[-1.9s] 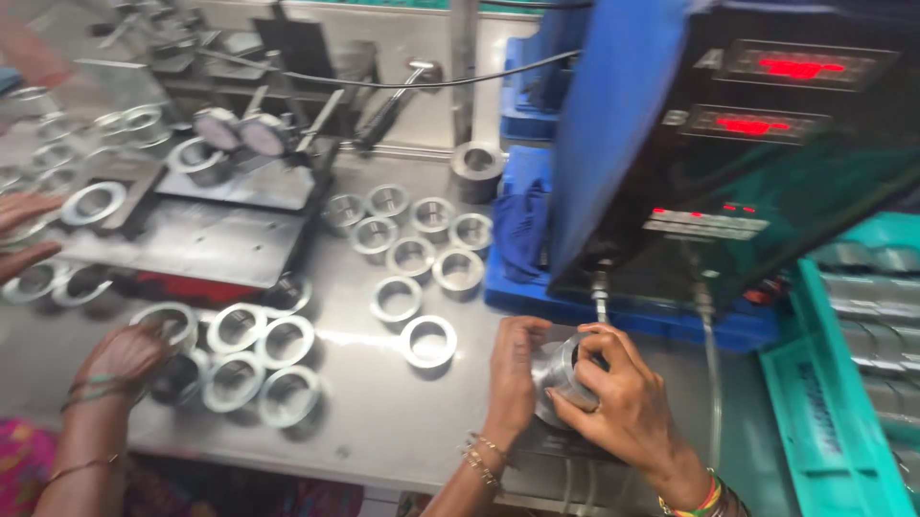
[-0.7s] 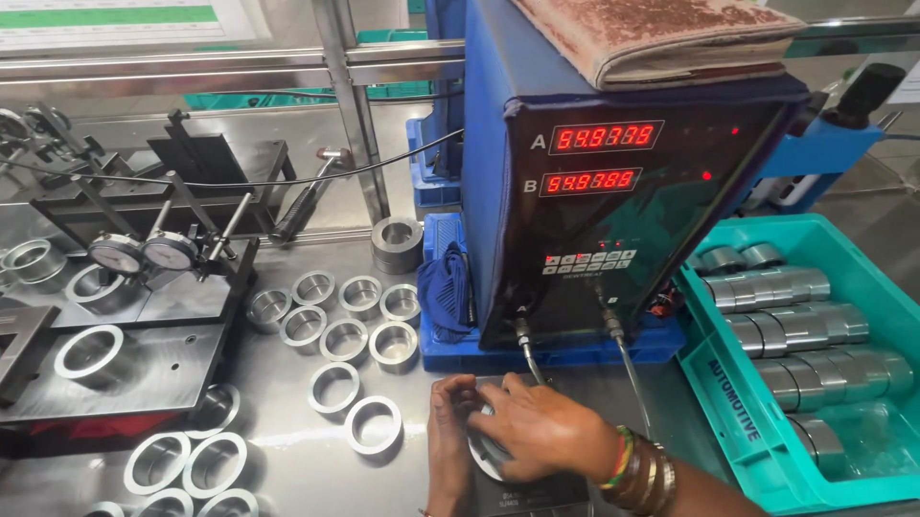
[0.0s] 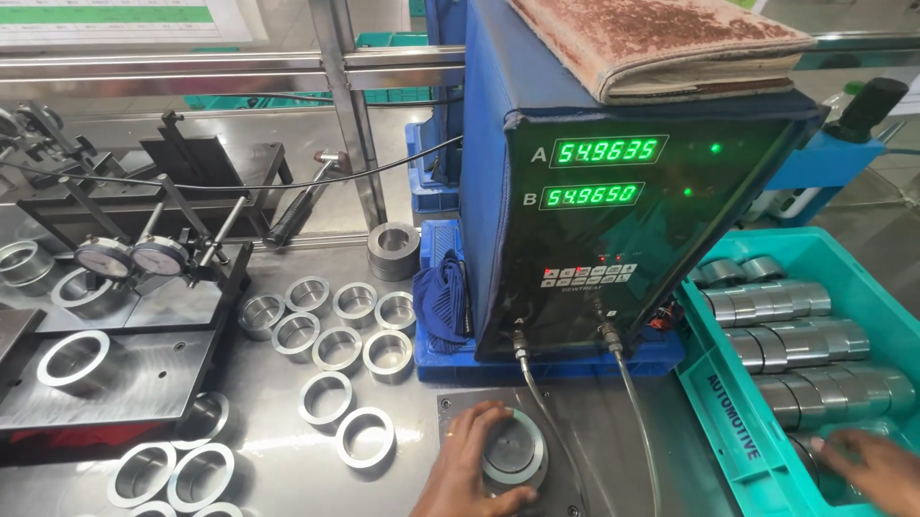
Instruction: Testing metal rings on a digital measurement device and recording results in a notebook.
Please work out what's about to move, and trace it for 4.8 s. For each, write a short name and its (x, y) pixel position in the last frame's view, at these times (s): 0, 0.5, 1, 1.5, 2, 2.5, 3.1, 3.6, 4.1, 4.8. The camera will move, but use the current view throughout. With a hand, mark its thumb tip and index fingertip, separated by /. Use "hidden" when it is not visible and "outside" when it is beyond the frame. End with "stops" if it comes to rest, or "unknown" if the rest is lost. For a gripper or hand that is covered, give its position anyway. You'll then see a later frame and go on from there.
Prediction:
shiny metal ring: (512, 447) (515, 449) (349, 494) (326, 484) (313, 455) (312, 456) (295, 463) stops
shiny metal ring: hidden hidden (855, 417) (494, 443) (488, 452) (495, 456) (516, 459) (481, 448) outside (359, 480)
left hand: (522, 492)/(509, 413) (538, 489)/(513, 416) (387, 507)/(344, 477) (365, 483)/(335, 469) (341, 444)/(320, 430) (349, 464)/(336, 453) (545, 494)/(504, 414) (516, 476)/(472, 414) outside/(365, 485) (395, 483)/(376, 450)
right hand: (812, 441)/(833, 438) (785, 426)/(816, 471) (874, 422)/(870, 417) (486, 475)/(510, 454) (510, 495)/(469, 457) (499, 505)/(472, 426) (759, 400)/(771, 391) (807, 420)/(798, 425) unknown

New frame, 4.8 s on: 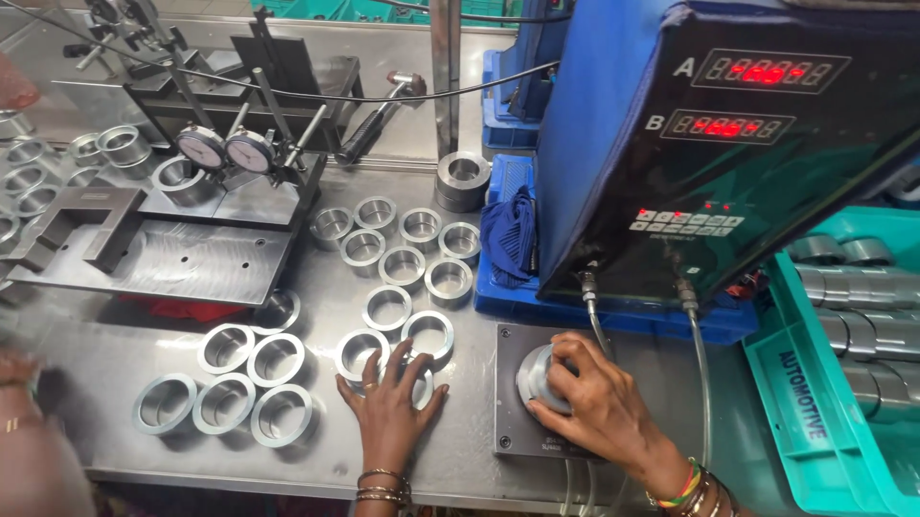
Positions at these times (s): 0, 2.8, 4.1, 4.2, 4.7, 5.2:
shiny metal ring: (546, 376) (447, 406) hidden hidden hidden (475, 406)
brown leather notebook: outside outside outside outside outside (816, 375)
left hand: (447, 393)/(432, 361) (468, 433)/(452, 379) outside outside outside (698, 466)/(711, 456)
right hand: (536, 404)/(558, 383) (841, 436)/(849, 414) (837, 394)/(833, 390) (838, 393)/(836, 390) (846, 393)/(845, 387) (871, 440)/(916, 343)

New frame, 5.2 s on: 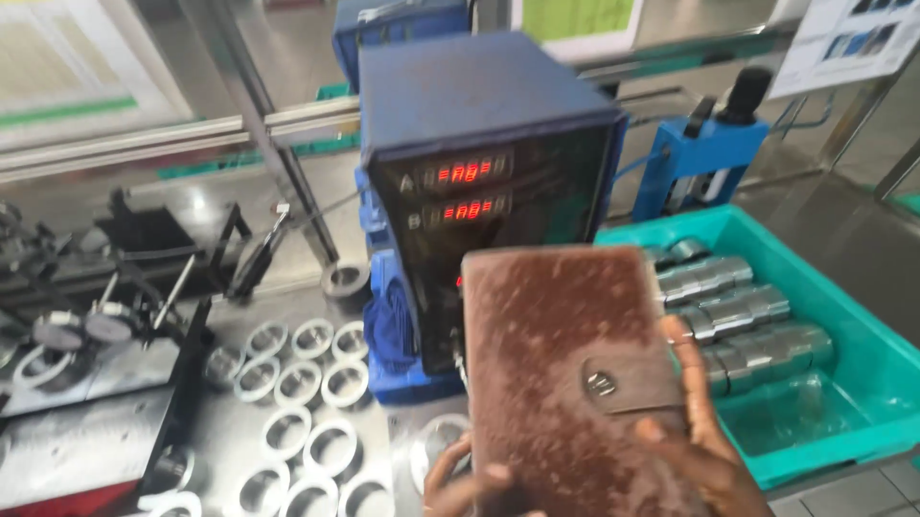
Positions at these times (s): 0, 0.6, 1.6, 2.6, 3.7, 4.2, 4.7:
brown leather notebook: (572, 385) outside (489, 509) (457, 515) hidden hidden (472, 496)
black pen: hidden hidden hidden (421, 502) (444, 489) (463, 476) (432, 503)
left hand: (534, 497)/(523, 485) outside/(398, 510) outside/(420, 460) outside/(307, 497) unknown
right hand: (643, 423)/(668, 328) outside/(491, 496) (547, 475)/(493, 445) (571, 414)/(524, 423) (448, 511)/(442, 479) (451, 491)/(457, 474) (421, 511)/(407, 502)

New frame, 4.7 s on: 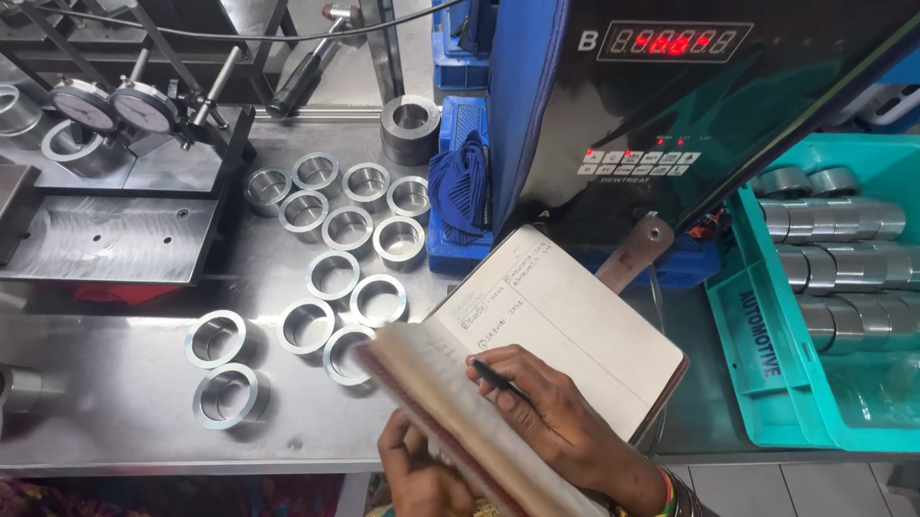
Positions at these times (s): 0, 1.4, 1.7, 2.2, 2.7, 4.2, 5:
brown leather notebook: (510, 373) (517, 361) (517, 359) (513, 359) (512, 360) (505, 348) (498, 361)
black pen: (506, 385) (556, 398) (584, 394) (583, 402) (584, 375) (592, 374) (602, 372)
left hand: (461, 449)/(421, 401) (484, 415)/(438, 349) (477, 416)/(437, 348) (476, 412)/(437, 351) (470, 395)/(439, 351) (390, 400)/(442, 386) (363, 386)/(431, 383)
right hand: (496, 391)/(475, 376) (572, 399)/(540, 389) (557, 414)/(560, 388) (565, 414)/(550, 370) (542, 345)/(554, 331) (540, 320)/(553, 314) (548, 316)/(557, 309)

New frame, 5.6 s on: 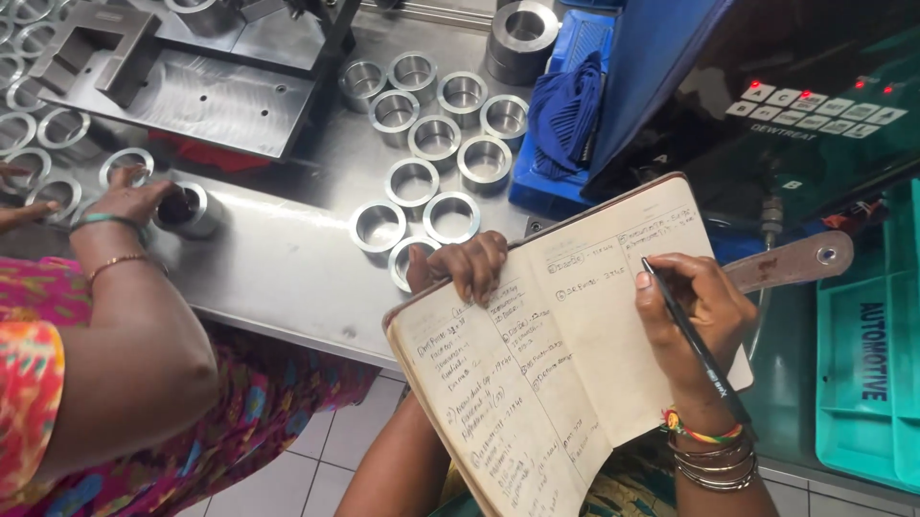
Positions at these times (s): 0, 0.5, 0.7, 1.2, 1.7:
black pen: (696, 342) (714, 341) (719, 342) (702, 355) (705, 347)
left hand: (408, 245)/(462, 299) (416, 215)/(462, 273) (415, 217)/(461, 277) (394, 236)/(446, 295) (390, 248)/(412, 275)
right hand: (640, 273)/(654, 261) (654, 274)/(661, 263) (659, 275)/(665, 267) (636, 282)/(648, 279) (636, 278)/(649, 275)

